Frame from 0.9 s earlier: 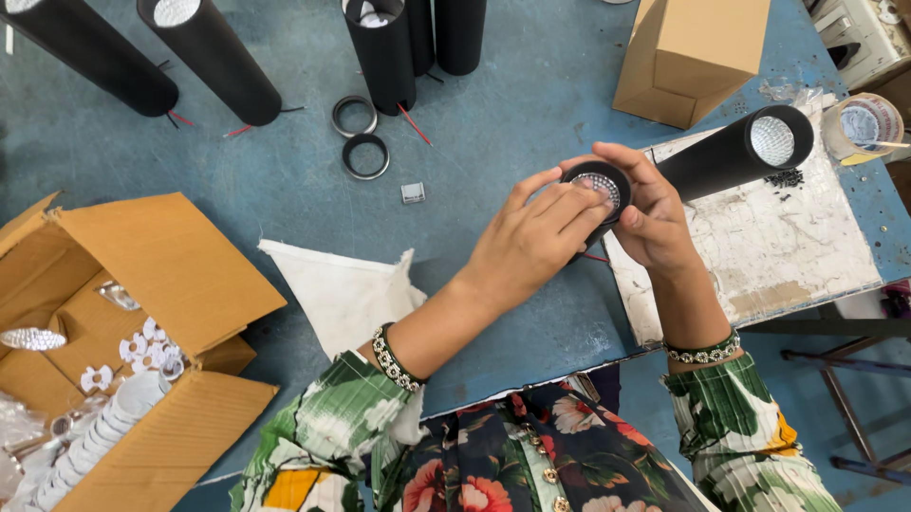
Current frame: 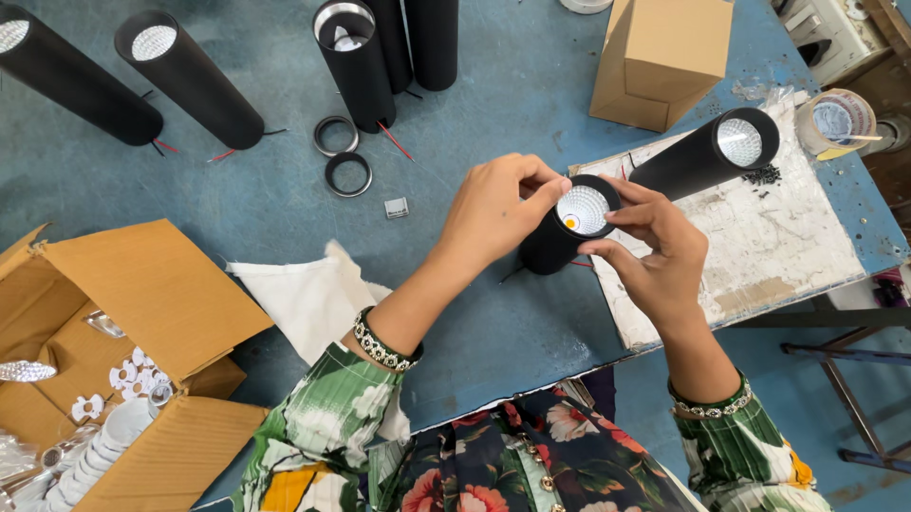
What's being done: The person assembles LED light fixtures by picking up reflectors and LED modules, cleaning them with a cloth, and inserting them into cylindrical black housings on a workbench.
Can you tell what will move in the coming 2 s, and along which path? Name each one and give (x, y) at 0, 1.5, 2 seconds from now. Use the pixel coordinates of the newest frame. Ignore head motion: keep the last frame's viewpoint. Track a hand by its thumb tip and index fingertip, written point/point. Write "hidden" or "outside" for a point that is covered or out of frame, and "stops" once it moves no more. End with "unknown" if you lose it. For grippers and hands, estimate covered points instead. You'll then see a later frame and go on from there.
black cylindrical light housing with reflector: (567, 228) (499, 286) (499, 286)
left hand: (566, 178)/(554, 182) (492, 247)/(476, 246) (495, 241)/(473, 243)
right hand: (580, 242)/(612, 217) (525, 308)/(530, 268) (527, 309)/(530, 267)

